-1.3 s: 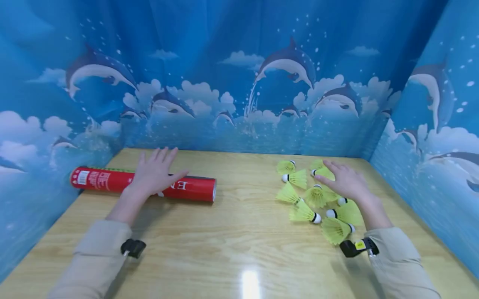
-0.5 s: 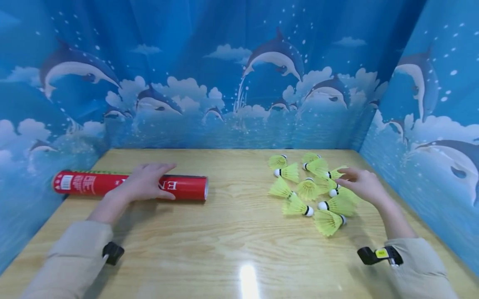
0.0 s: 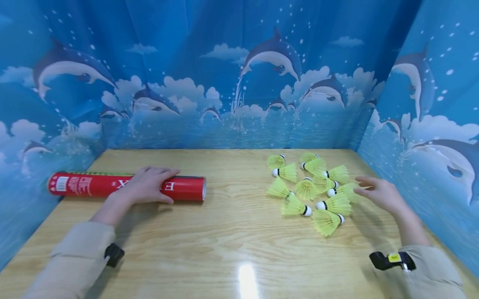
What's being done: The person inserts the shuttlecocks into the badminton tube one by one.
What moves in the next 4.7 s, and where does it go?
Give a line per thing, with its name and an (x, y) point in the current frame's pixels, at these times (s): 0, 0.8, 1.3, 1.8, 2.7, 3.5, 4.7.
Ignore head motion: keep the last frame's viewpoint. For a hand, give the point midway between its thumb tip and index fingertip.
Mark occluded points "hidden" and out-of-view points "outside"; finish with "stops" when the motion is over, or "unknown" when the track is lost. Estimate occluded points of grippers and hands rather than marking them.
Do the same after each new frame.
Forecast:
red badminton tube: (127, 186) (127, 186) (127, 186) (128, 185) (150, 181) (167, 178) (170, 177)
yellow shuttlecock: (343, 193) (342, 192) (349, 190) (354, 181) (319, 168) (281, 166) (246, 170)
left hand: (175, 188) (174, 189) (173, 189) (172, 184) (188, 177) (202, 177) (210, 177)
right hand: (354, 184) (351, 185) (357, 182) (364, 174) (330, 162) (291, 161) (246, 166)

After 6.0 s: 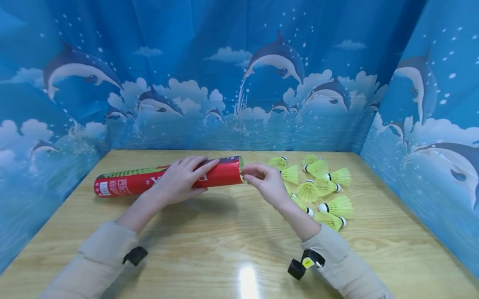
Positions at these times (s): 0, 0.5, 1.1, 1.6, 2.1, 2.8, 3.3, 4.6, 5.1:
yellow shuttlecock: (337, 207) (337, 207) (337, 207) (337, 207) (337, 207) (339, 205) (346, 196) (296, 172) (265, 165)
right hand: (242, 173) (260, 173) (304, 180) (339, 188) (349, 198) (346, 202) (355, 195) (303, 170) (276, 166)

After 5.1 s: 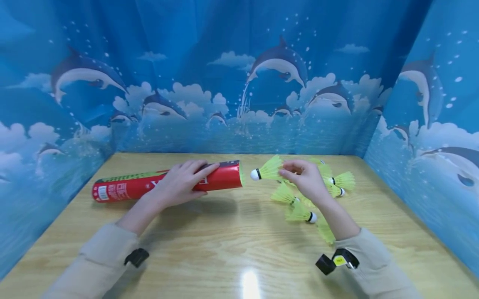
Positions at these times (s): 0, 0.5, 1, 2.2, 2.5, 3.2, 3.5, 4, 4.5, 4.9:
yellow shuttlecock: (267, 169) (248, 170) (244, 172) stops
yellow shuttlecock: (326, 230) (326, 230) (326, 230) (326, 230) (326, 230) (326, 230) (326, 230) (326, 230) (326, 230) (335, 231)
right hand: (278, 169) (257, 170) (246, 174) (239, 180) (239, 180) (264, 174) (286, 174) (320, 185) (335, 212) (332, 222)

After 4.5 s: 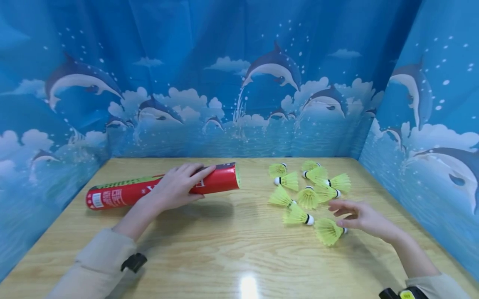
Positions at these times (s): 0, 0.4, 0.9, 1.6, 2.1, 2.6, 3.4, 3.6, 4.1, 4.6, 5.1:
yellow shuttlecock: (330, 232) (330, 231) (327, 229) (337, 232) (330, 221) (306, 200) (267, 179) (259, 175) (245, 174) stops
right hand: (331, 213) (329, 224) (324, 225) (331, 221) (333, 214) (315, 195) (275, 180) (267, 176) (254, 174) (248, 179) (247, 181)

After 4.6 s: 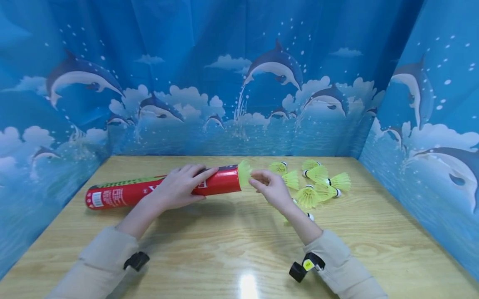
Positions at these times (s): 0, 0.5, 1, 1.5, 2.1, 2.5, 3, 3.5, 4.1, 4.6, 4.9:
yellow shuttlecock: (308, 216) (308, 216) (308, 216) (308, 216) (308, 216) (308, 216) (308, 216) (308, 216) (297, 212) (300, 214) (302, 218)
right hand: (249, 178) (248, 179) (244, 181) (240, 181) (237, 184) (244, 182) (266, 178) (292, 188) (293, 206) (294, 208) (298, 211)

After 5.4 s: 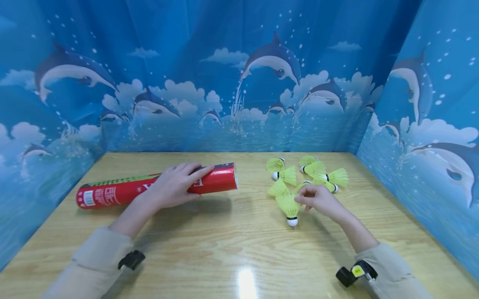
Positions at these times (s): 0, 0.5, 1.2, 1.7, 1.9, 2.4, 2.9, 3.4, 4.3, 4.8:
yellow shuttlecock: (290, 208) (275, 190) (254, 175) (246, 172) (247, 172) (244, 171) (243, 171) (241, 174) (238, 176) (237, 177)
right hand: (295, 200) (283, 186) (263, 173) (256, 172) (256, 172) (251, 174) (247, 180) (245, 182) (239, 183) (237, 184)

